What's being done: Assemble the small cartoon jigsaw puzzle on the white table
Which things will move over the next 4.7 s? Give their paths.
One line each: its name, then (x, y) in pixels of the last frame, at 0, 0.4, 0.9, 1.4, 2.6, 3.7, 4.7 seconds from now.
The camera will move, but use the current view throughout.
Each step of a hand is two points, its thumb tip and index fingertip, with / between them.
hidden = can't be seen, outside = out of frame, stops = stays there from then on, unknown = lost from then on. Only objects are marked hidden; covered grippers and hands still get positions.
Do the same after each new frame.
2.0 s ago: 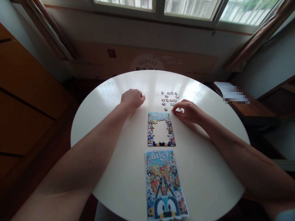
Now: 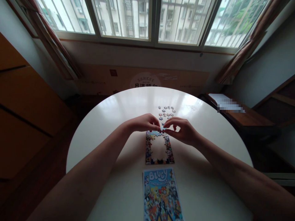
small multicolored jigsaw piece: (163, 130) (160, 133) (156, 138) (155, 138) (157, 138) (156, 137) hidden
left hand: (161, 131)/(159, 132) (157, 129)/(156, 130) (152, 135)/(148, 131) (153, 135)/(147, 132) (157, 138)/(152, 134) (156, 134)/(151, 135) (160, 137)/(152, 135)
right hand: (165, 132)/(164, 130) (163, 134)/(160, 135) (158, 139)/(157, 140) (159, 140)/(157, 141) (165, 138)/(160, 141) (166, 133)/(163, 136) (182, 115)/(178, 114)

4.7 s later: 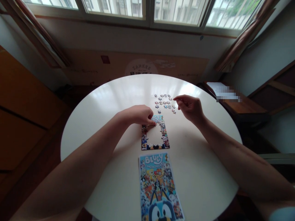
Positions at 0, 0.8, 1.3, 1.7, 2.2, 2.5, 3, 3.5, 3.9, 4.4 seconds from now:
small orange patterned jigsaw piece: (171, 99) (171, 99) (171, 99) (171, 99) (171, 99) (171, 99) (169, 99) (170, 98) (155, 122) (157, 124)
left hand: (155, 125)/(147, 123) (152, 125)/(149, 122) (152, 125)/(154, 126) (152, 124)/(153, 126) (152, 124)/(154, 126) (152, 124)/(153, 126) (153, 126)/(150, 121) (154, 126)/(147, 120) stops
right hand: (178, 102)/(174, 102) (192, 93)/(190, 94) (190, 93)/(187, 93) (190, 93)/(187, 93) (181, 98)/(178, 98) (173, 102)/(172, 99) (169, 102)/(170, 100) (168, 101)/(169, 100) (159, 124)/(154, 123) (160, 124)/(158, 124)

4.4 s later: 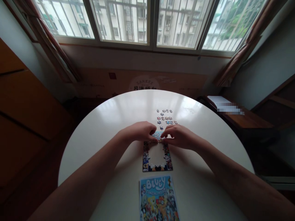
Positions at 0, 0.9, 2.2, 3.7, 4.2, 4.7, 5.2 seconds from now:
left hand: (157, 142)/(150, 138) (158, 143)/(151, 137) (160, 139)/(151, 139) (141, 118)/(140, 122) stops
right hand: (164, 141)/(161, 140) (164, 143)/(162, 145) (165, 141)/(162, 144) (172, 116)/(169, 117) (168, 119)/(167, 118) (164, 118)/(168, 118) (166, 115)/(168, 114)

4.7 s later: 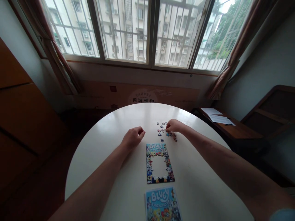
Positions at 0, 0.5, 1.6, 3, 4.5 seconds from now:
small multicolored jigsaw piece: (166, 130) (167, 128) (162, 146) (158, 156) (160, 157)
left hand: (144, 132)/(144, 135) (144, 133)/(144, 136) (152, 143)/(150, 144) (153, 151)/(149, 149) (140, 132)/(134, 135)
right hand: (165, 130)/(168, 130) (166, 127)/(168, 127) (161, 147)/(161, 144) (162, 158)/(159, 159) (183, 127)/(180, 126)

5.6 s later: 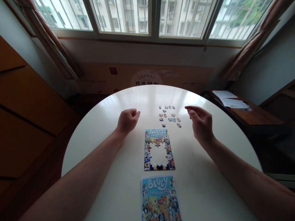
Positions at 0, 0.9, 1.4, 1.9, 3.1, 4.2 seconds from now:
left hand: (139, 113)/(130, 119) (132, 110)/(132, 106) (131, 110)/(131, 105) (130, 109)/(130, 106) (131, 110)/(131, 108) (164, 124)/(165, 123)
right hand: (189, 110)/(186, 108) (202, 106)/(199, 101) (201, 107)/(196, 102) (197, 109)/(193, 104) (173, 120)/(170, 118) (173, 119)/(171, 120)

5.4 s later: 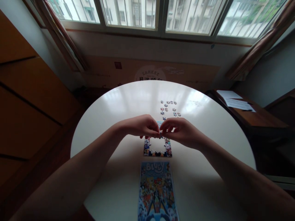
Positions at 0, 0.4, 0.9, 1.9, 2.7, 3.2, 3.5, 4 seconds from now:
small blue jigsaw piece: (160, 134) (161, 138) (158, 148) stops
left hand: (160, 138)/(158, 140) (159, 138)/(154, 139) (150, 149)/(145, 142) (154, 152)/(145, 145) (154, 144)/(142, 136) (147, 111)/(136, 114) (143, 106)/(133, 111) (141, 105)/(132, 110)
right hand: (162, 135)/(160, 134) (164, 140)/(157, 136) (164, 149)/(156, 149) (160, 150)/(156, 153) (168, 133)/(166, 134) (183, 106)/(181, 109) (193, 101)/(190, 100) (179, 110)/(177, 110)

